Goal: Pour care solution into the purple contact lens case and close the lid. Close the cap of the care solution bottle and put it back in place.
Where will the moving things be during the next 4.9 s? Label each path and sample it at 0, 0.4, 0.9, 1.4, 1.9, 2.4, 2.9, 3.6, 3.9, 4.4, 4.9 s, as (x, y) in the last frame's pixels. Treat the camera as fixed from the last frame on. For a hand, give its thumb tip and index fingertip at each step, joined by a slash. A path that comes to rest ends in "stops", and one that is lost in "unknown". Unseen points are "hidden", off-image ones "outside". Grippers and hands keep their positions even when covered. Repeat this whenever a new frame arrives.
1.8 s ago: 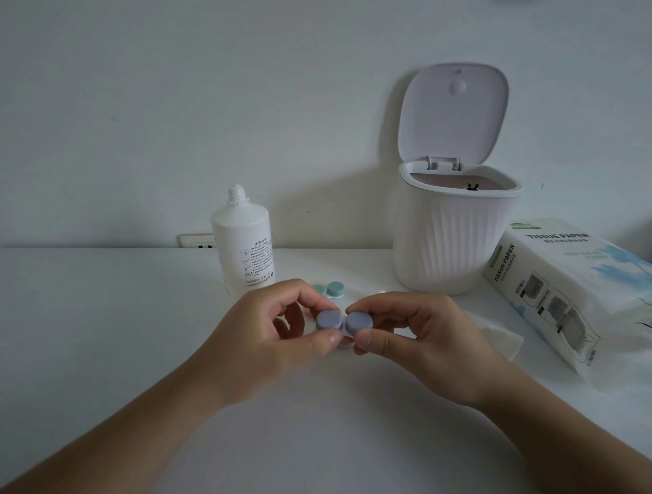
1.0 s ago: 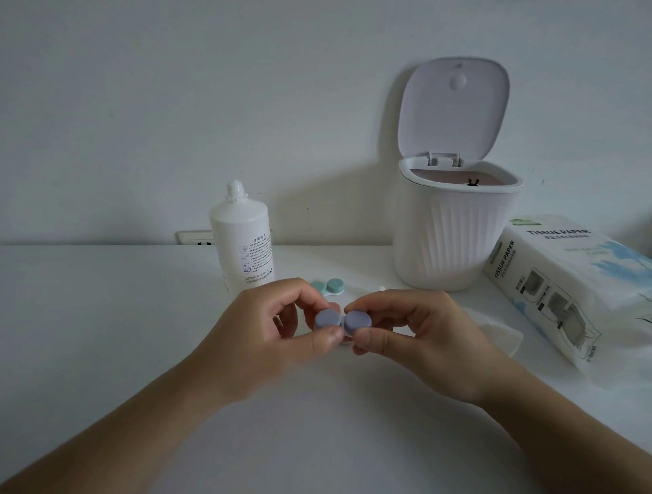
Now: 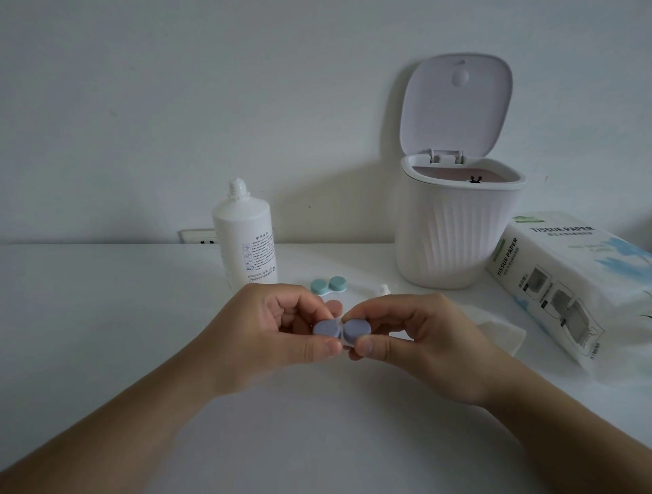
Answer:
purple contact lens case: (341, 331) (342, 339) (341, 355) stops
white care solution bottle: (247, 245) (247, 245) (247, 245) (247, 245) (247, 245) (248, 260) (279, 281) (287, 296) (297, 304) stops
small white bottle cap: (383, 290) (383, 290) (383, 290) (383, 290) (383, 290) (375, 281) (375, 238) (353, 269) (361, 284) (355, 285) (363, 280)
left hand: (332, 354)/(331, 335) (341, 359)/(337, 337) (336, 375)/(325, 355) (337, 340)/(313, 326) (247, 259)/(206, 225) (272, 270)/(252, 231) (297, 322)/(297, 254) (297, 339)/(300, 264) (308, 347)/(310, 266) (306, 344)/(310, 266) (315, 345)/(312, 266)
right hand: (354, 342)/(341, 320) (352, 355)/(344, 331) (354, 364)/(353, 341) (348, 353)/(365, 343) (376, 296)/(380, 279) (373, 284)/(377, 285) (386, 257)/(377, 241) (360, 283)/(356, 269) (368, 259)/(396, 308) (356, 268)/(383, 307) (374, 257)/(400, 307)

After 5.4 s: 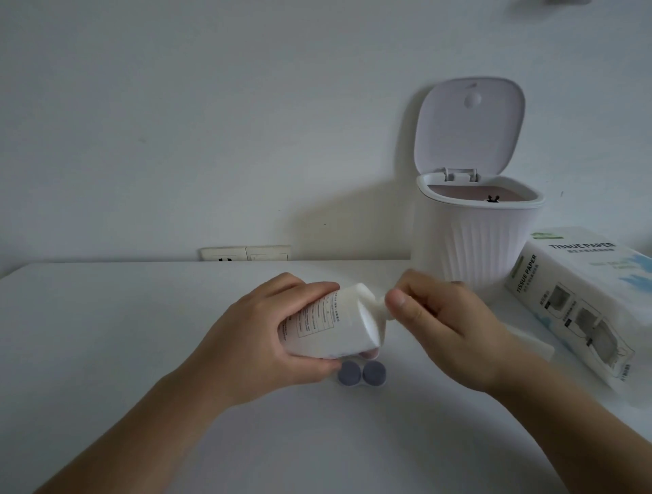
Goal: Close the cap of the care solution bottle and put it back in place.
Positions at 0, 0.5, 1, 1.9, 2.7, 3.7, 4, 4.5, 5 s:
white care solution bottle: (327, 325) (332, 322) (327, 296) (372, 275) (383, 269) (558, 146) outside hidden hidden
small white bottle cap: (387, 308) (386, 281) (386, 254) (340, 208) (350, 219) (496, 128) outside hidden hidden
left hand: (337, 368)/(337, 286) (341, 353)/(337, 280) (349, 336)/(330, 260) (308, 284)/(324, 259) (300, 302)/(313, 299) (288, 206)/(315, 205) (358, 217)/(381, 223) outside unknown
right hand: (390, 289)/(406, 323) (389, 287)/(422, 329) (387, 291)/(389, 313) (363, 319)/(370, 261) (371, 303)/(382, 270) (540, 181)/(518, 197) outside unknown

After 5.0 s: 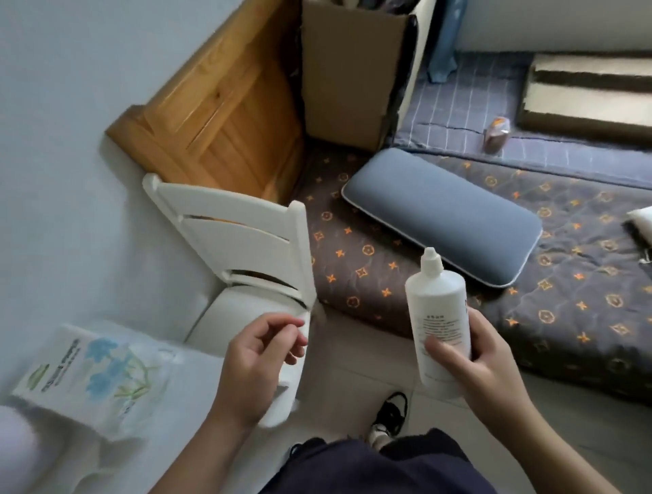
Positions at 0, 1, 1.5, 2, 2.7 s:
white care solution bottle: (440, 330) outside outside outside hidden
small white bottle cap: (431, 261) outside outside hidden hidden
left hand: (291, 330)/(304, 327) outside outside outside outside
right hand: (429, 345)/(430, 313) outside outside outside unknown

